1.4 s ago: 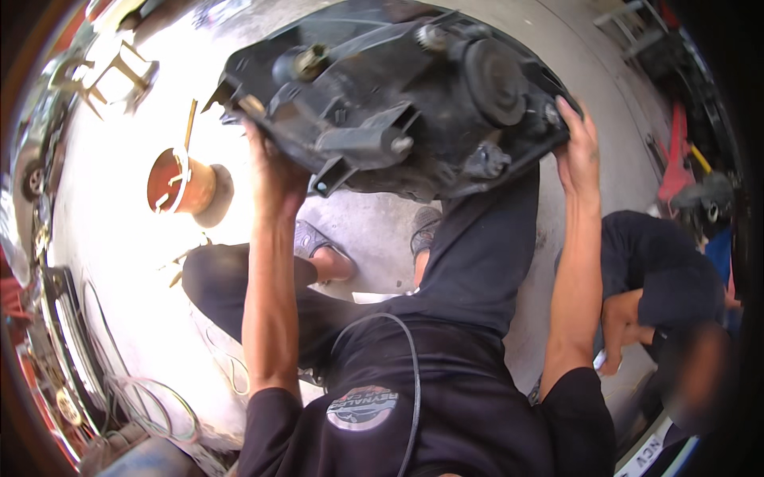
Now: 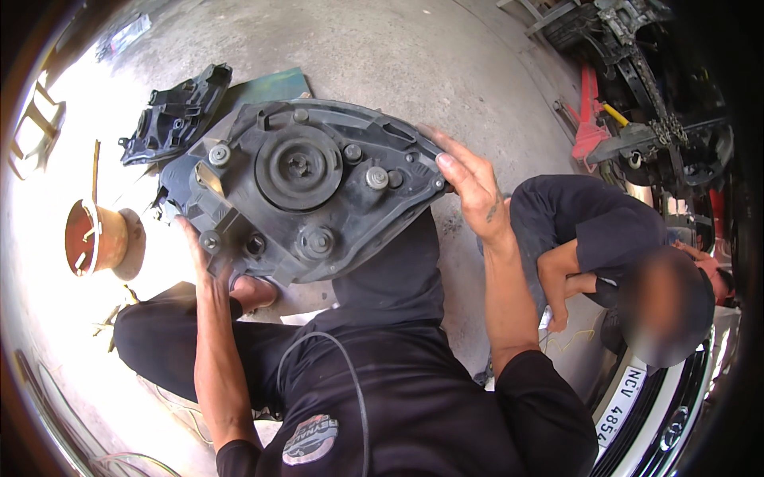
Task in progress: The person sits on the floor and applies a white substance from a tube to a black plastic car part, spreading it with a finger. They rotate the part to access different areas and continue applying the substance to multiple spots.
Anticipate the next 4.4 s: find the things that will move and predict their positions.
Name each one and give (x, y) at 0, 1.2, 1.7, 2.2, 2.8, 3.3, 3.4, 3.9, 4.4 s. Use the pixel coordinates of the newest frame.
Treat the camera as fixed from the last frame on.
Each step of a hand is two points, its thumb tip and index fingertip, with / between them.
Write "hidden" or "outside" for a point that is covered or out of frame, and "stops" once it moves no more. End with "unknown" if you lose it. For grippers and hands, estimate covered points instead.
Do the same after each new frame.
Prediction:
black plastic car headlight assembly: (304, 191) (283, 187) (285, 183) (288, 186) (288, 179) (295, 177) (297, 178) (314, 183) (314, 186)
left hand: (179, 216)/(209, 201) (163, 216)/(197, 184) (164, 219)/(198, 185) (158, 225)/(191, 192) (160, 217)/(204, 180) (155, 210)/(195, 172) (155, 210)/(194, 173) (154, 203)/(190, 169) (159, 204)/(195, 176)
right hand: (442, 156)/(419, 132) (461, 176)/(450, 144) (464, 172)/(458, 136) (454, 188)/(451, 147) (455, 151)/(447, 132) (461, 141)/(451, 125) (462, 139)/(452, 124) (475, 136)/(459, 128) (470, 122)/(455, 120)

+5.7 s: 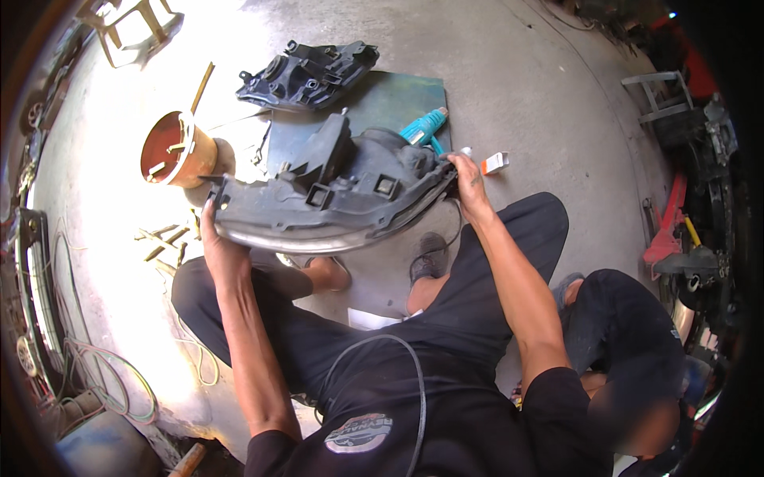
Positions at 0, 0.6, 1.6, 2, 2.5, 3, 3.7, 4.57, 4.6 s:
black plastic car headlight assembly: (334, 193) (328, 210) (311, 194) (307, 181) (313, 191) (307, 200) (301, 188) (290, 190) (290, 190)
small white glue bottle: (467, 151) (467, 151) (467, 151) (467, 151) (467, 151) (463, 155) (343, 164) (308, 183) (308, 183)
left hand: (207, 204)/(221, 193) (212, 213)/(223, 203) (224, 191)/(211, 205) (226, 185)/(218, 194) (221, 188)/(225, 189) (219, 196)/(220, 199) (237, 182)/(221, 194) stops
right hand: (455, 157)/(443, 156) (432, 167)/(422, 172) (387, 170)/(387, 166) (407, 177)/(403, 167) (461, 177)/(475, 169) (461, 160)/(474, 160) (367, 182)/(357, 157) (344, 187)/(336, 175) (344, 186)/(336, 175)

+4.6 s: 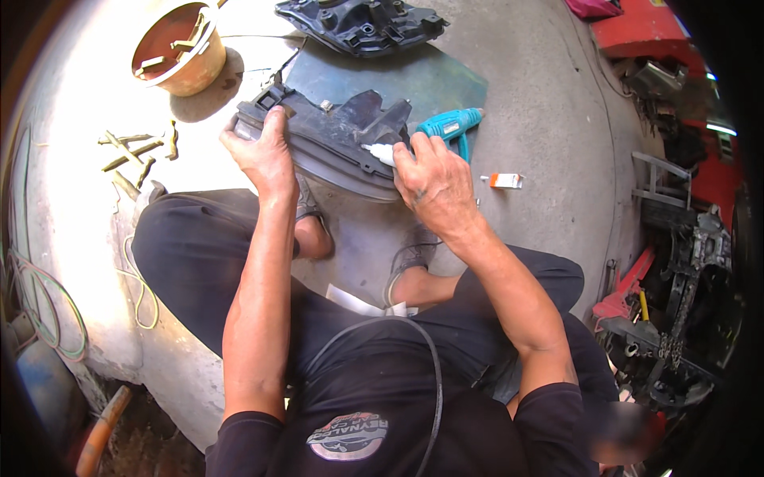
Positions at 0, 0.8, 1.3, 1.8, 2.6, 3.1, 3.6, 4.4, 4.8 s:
black plastic car headlight assembly: (334, 141) (334, 133) (334, 135) (338, 137) (311, 155) (290, 146) (272, 137) (264, 138) (267, 143)
small white glue bottle: (384, 153) (396, 151) (401, 151) (449, 152) (475, 161) (483, 160) stops
left hand: (278, 106)/(243, 112) (273, 99)/(239, 106) (274, 98)/(238, 104) (256, 104)/(228, 107) (214, 108)/(215, 109) (201, 99)/(201, 96) (191, 96)/(192, 89) (183, 98)/(185, 93) (185, 100)/(187, 94)
right hand: (408, 167)/(405, 151) (415, 163)/(416, 155) (423, 162)/(417, 147) (446, 160)/(457, 147) (475, 172)/(481, 172) (513, 240)/(518, 233) (488, 245)/(495, 236) (495, 245)/(490, 248) (493, 248)/(490, 251)

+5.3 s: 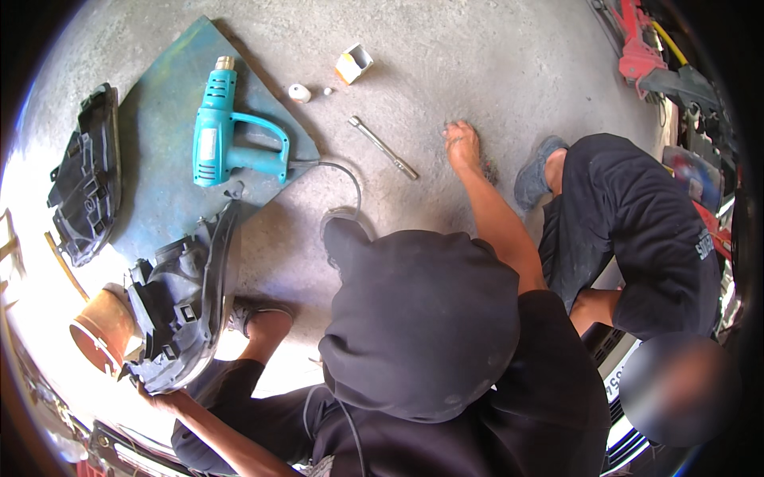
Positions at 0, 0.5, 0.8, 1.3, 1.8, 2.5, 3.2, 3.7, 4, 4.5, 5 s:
black plastic car headlight assembly: (181, 304) (181, 296) (175, 308) (169, 326) (169, 330) stops
left hand: (136, 380)/(132, 364) (133, 367)/(129, 358) (137, 359)/(140, 363) stops
right hand: (450, 127)/(448, 130) (433, 96)/(439, 93) (173, 272)/(183, 240) (160, 356)/(152, 347) (162, 348)/(156, 341) (163, 338)/(158, 335) (167, 331)/(165, 330) (166, 334)/(164, 334) (164, 341)/(159, 339) (159, 341)/(157, 336) (159, 339)/(156, 333)

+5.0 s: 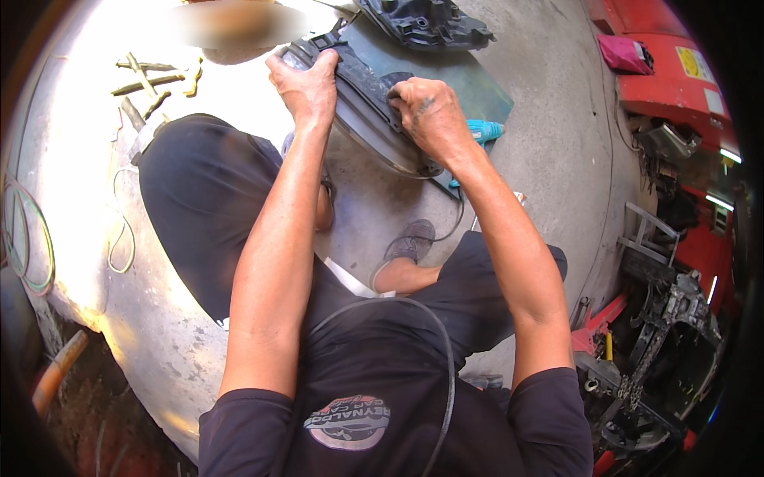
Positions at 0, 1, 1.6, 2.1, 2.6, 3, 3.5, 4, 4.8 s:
black plastic car headlight assembly: (365, 103) (377, 113) (305, 92) (299, 92) (326, 116) (369, 116) (375, 107) stops
left hand: (331, 53)/(287, 53) (314, 50)/(284, 46) (251, 34)/(253, 30) (247, 33)/(249, 32) (266, 40)/(263, 33) (305, 51)/(272, 46) (335, 49)/(294, 44) (338, 55)/(297, 49) (341, 55)/(298, 53)
right hand: (396, 100)/(396, 97) (555, 169)/(557, 155) (475, 278)/(481, 276) (477, 270)/(479, 269) (477, 272)/(478, 272) (554, 220)/(552, 218) (442, 117)/(442, 109) (415, 112)/(414, 109) (412, 108)/(410, 102)

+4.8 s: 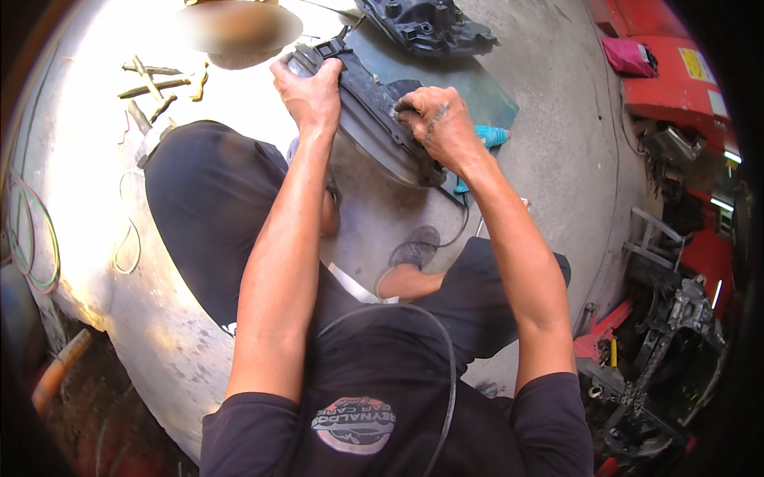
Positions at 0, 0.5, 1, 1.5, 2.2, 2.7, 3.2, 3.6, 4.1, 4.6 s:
black plastic car headlight assembly: (370, 110) (375, 111) (374, 110) (371, 111) (370, 110) (367, 112) (374, 120) (361, 119) (355, 128) (370, 120)
small white glue bottle: (496, 183) (496, 183) (496, 183) (496, 183) (496, 183) (496, 183) (496, 183) (496, 183) (495, 191) (511, 159)
left hand: (334, 61)/(294, 59) (335, 60)/(294, 58) (337, 59)/(294, 57) (335, 60)/(293, 57) (333, 60)/(294, 59) (333, 61)/(293, 57) (322, 60)/(285, 57) (297, 61)/(275, 57) (279, 63)/(267, 62) (309, 58)/(278, 53)
right hand: (404, 114)/(403, 107) (425, 127)/(421, 126) (420, 124)/(418, 122) (410, 119)/(407, 117) (397, 108)/(396, 109) (406, 115)/(403, 119) (452, 128)/(450, 115) (493, 204)/(508, 202) (483, 187)/(492, 193) (504, 166)/(515, 163)

